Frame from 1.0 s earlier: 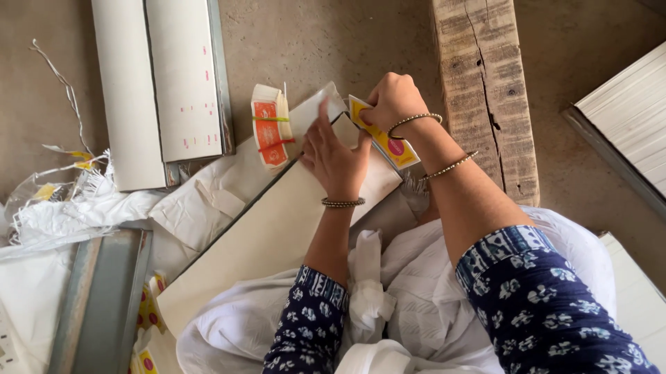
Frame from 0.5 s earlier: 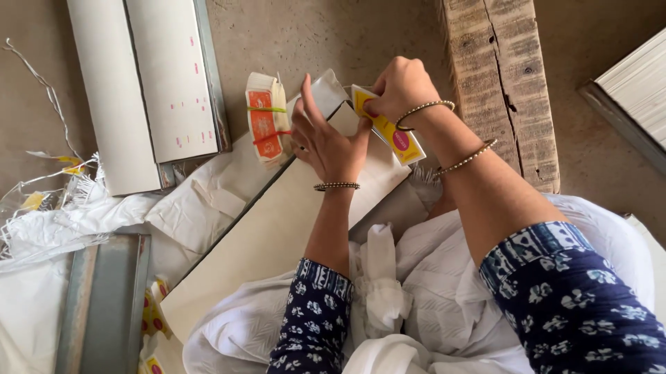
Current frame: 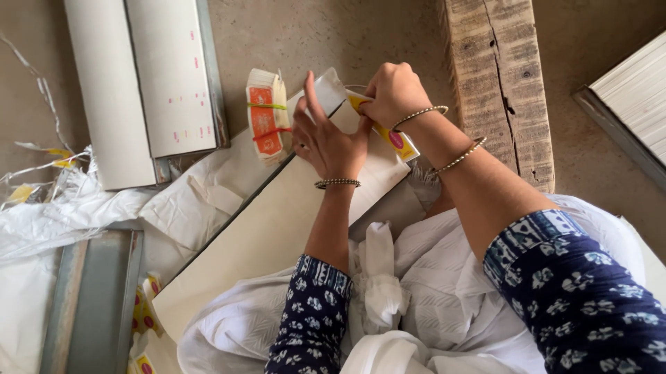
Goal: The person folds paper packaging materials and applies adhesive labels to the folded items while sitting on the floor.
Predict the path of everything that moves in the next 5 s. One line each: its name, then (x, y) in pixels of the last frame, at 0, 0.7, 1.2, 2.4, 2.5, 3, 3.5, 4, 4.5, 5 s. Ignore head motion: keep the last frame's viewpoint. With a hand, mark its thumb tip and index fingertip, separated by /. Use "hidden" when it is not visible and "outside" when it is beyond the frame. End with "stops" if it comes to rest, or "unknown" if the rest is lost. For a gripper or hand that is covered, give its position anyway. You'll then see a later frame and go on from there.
stack of yellow and pink paper labels: (383, 126) (376, 117) (371, 112) (387, 130) (386, 133) (386, 132) (381, 127) (365, 134) (370, 133) (359, 124)
left hand: (372, 116)/(306, 78) (370, 112)/(301, 77) (369, 112)/(297, 81) (370, 122)/(302, 84) (371, 120)/(302, 85) (370, 123)/(304, 84) (372, 129)/(308, 91) (389, 150)/(312, 111) (388, 154)/(305, 121) (381, 149)/(315, 125)
right hand: (363, 110)/(366, 101) (407, 144)/(394, 107) (401, 152)/(391, 119) (371, 112)/(382, 106) (366, 109)/(371, 100) (365, 110)/(369, 105) (397, 135)/(401, 125) (377, 142)/(394, 139) (393, 152)/(398, 137) (386, 148)/(391, 139)

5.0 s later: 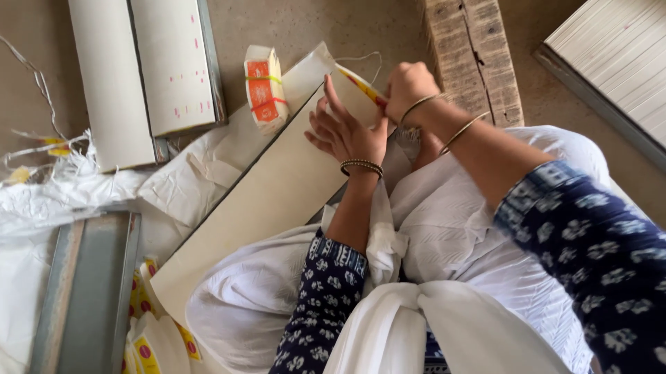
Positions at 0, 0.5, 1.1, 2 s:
stack of yellow and pink paper labels: (364, 88) (369, 93) (370, 95) (378, 98)
right hand: (387, 113)/(391, 106) (396, 119)/(401, 110) (391, 111)/(398, 107) (364, 80)/(369, 75)

